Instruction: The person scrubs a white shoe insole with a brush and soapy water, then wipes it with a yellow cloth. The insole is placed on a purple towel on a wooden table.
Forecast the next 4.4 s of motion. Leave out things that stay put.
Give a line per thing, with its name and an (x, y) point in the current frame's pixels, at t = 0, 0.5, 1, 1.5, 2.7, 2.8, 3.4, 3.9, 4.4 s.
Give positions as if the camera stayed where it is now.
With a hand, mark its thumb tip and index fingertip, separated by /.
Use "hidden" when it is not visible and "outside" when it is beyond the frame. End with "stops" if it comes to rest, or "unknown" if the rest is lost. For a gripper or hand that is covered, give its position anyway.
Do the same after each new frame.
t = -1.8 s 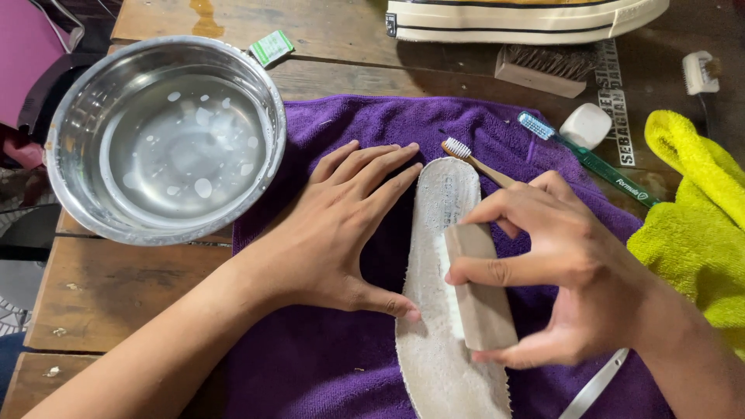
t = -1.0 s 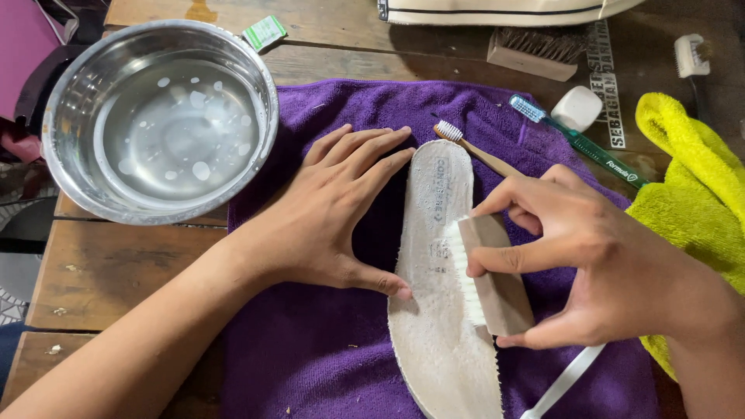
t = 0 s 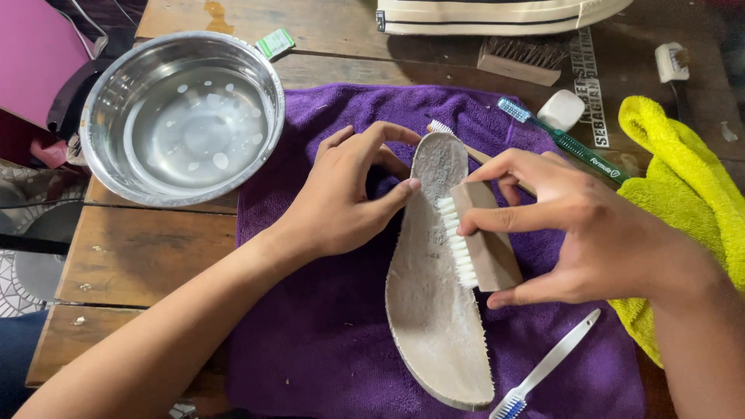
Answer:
white shoe insole: (435, 274) (419, 248) (416, 258) stops
wooden scrub brush with white bristles: (480, 237) (481, 176) (438, 177) (452, 238) (429, 200) (430, 204) (434, 247) (427, 202) (434, 245)
left hand: (417, 186)/(418, 144) (384, 170)/(390, 120) (377, 198)/(412, 138) (385, 195)/(410, 149) stops
right hand: (489, 310)/(458, 235) (471, 249)/(475, 154) (430, 238)/(421, 165) (467, 295)/(436, 244) (413, 256)/(412, 169) (416, 259)/(412, 173) (429, 308)/(411, 217) (417, 252)/(410, 175) (437, 302)/(410, 221)

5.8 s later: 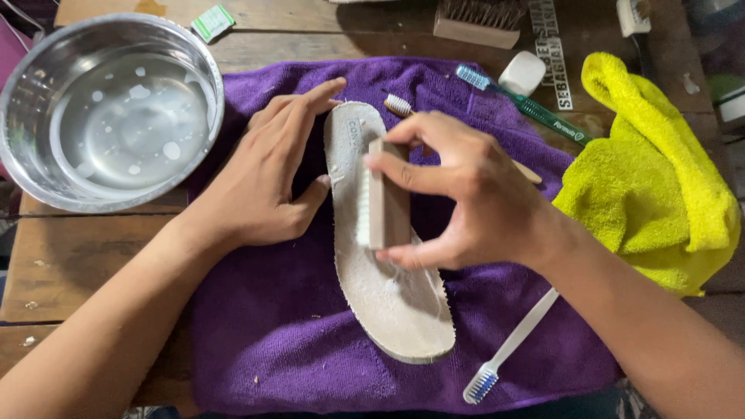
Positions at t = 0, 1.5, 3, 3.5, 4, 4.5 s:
wooden scrub brush with white bristles: (384, 198) (355, 118) (403, 248) (392, 172) (396, 299) (416, 331)
left hand: (320, 188)/(343, 87) (331, 181)/(331, 73) (334, 203)/(354, 91) (338, 201)/(351, 90) (343, 199)/(348, 86) (339, 205)/(349, 89)
right hand: (376, 253)/(367, 166) (351, 175)/(349, 78) (398, 312)/(381, 232) (382, 233)/(376, 148) (392, 358)/(374, 276) (422, 368)/(385, 319)

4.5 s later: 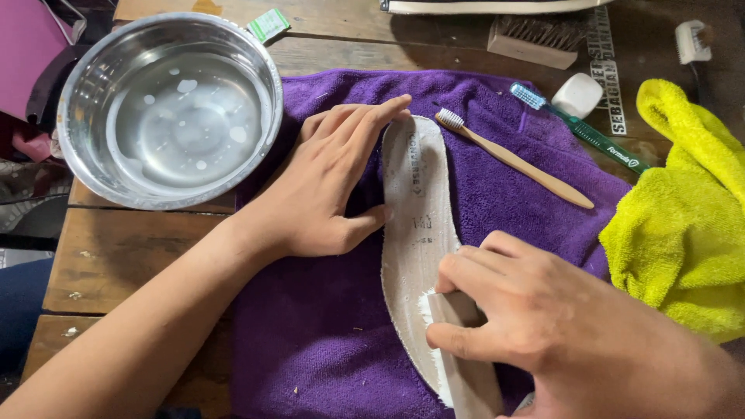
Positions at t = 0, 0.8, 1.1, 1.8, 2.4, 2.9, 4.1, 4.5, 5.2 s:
wooden scrub brush with white bristles: (463, 358) (408, 293) (409, 261) (430, 236) (432, 256) (458, 233) (486, 264) (474, 223) (463, 190)
left hand: (387, 220)/(410, 105) (368, 242)/(416, 109) (386, 240)/(415, 108) (379, 241)/(417, 110) (377, 244)/(417, 110) (379, 242)/(417, 109) (379, 243)/(417, 108) (378, 244)/(416, 109) (389, 240)/(417, 109)
right hand: (467, 398)/(433, 344) (399, 352)/(384, 268) (402, 328)/(385, 236) (415, 294)/(419, 213) (422, 316)/(408, 237) (452, 300)/(445, 225) (507, 334)/(474, 270) (487, 284)/(461, 215) (460, 239)/(453, 174)

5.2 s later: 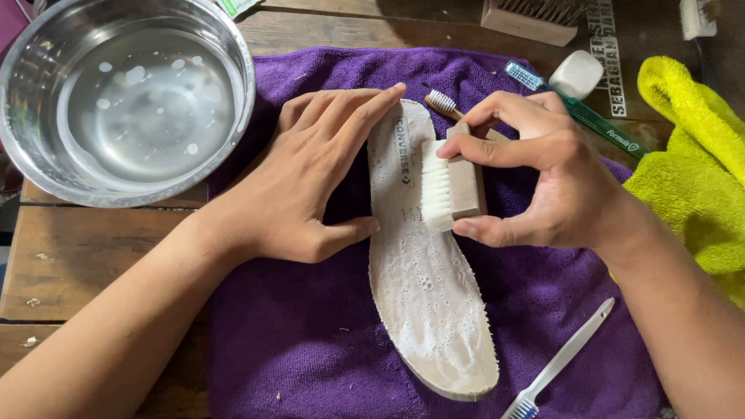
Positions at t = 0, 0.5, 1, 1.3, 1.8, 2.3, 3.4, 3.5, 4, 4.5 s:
wooden scrub brush with white bristles: (455, 179) (458, 196) (452, 171) (458, 194) (454, 186) (461, 217) (452, 190) (445, 168) (461, 224) (448, 173)
right hand: (452, 232)/(445, 162) (464, 260)/(444, 181) (453, 218)/(443, 154) (457, 243)/(445, 178) (449, 233)/(450, 167) (470, 268)/(447, 200) (453, 242)/(445, 172) (443, 219)/(439, 150) (471, 285)/(446, 212) (445, 225)/(445, 160)

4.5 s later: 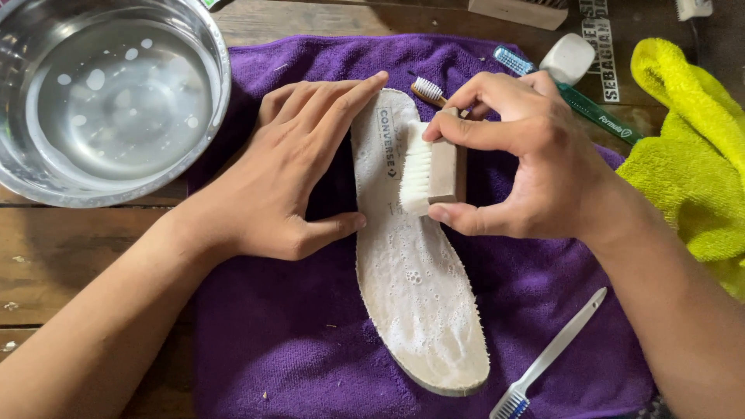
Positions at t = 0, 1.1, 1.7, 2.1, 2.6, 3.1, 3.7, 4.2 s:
wooden scrub brush with white bristles: (434, 163) (430, 154) (431, 149) (433, 150) (430, 146) (435, 143) (434, 124) (422, 247)
left hand: (364, 228)/(385, 79) (363, 228)/(387, 80) (366, 232)/(408, 142) (365, 230)/(399, 154) (365, 231)/(393, 154) (366, 230)/(392, 133) (362, 225)/(384, 73) (351, 228)/(374, 64)
right hand: (433, 216)/(432, 149) (427, 211)/(429, 105) (421, 203)/(422, 109) (425, 209)/(422, 114) (424, 206)/(427, 89) (430, 202)/(422, 131) (422, 195)/(434, 91) (435, 303)/(402, 245)

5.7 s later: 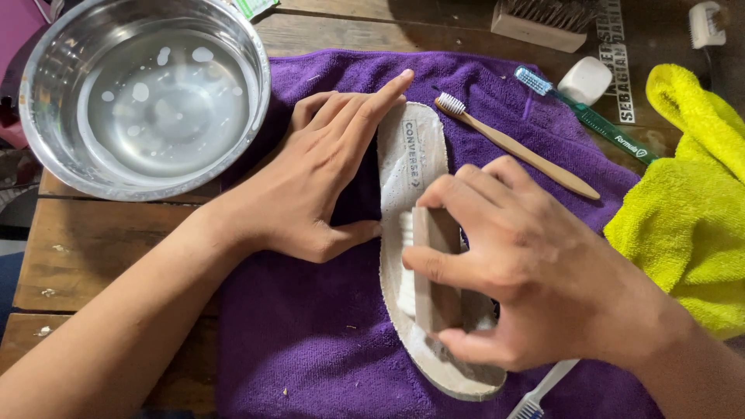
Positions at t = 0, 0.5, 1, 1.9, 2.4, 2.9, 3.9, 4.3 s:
wooden scrub brush with white bristles: (431, 270) (467, 122) (435, 195) (455, 169) (488, 197) (467, 181) (467, 188) (463, 163)
left hand: (379, 236)/(404, 80) (377, 237)/(402, 81) (379, 236)/(402, 81) (384, 237)/(402, 81) (376, 228)/(405, 78) (390, 237)/(401, 72) (401, 229)/(407, 76) (395, 236)/(407, 81)
right hand: (431, 329)/(414, 263) (436, 183)/(466, 96) (423, 252)/(421, 188) (438, 218)/(447, 169) (486, 251)/(474, 198) (474, 242)/(461, 156) (475, 250)/(455, 163) (462, 224)/(461, 130)

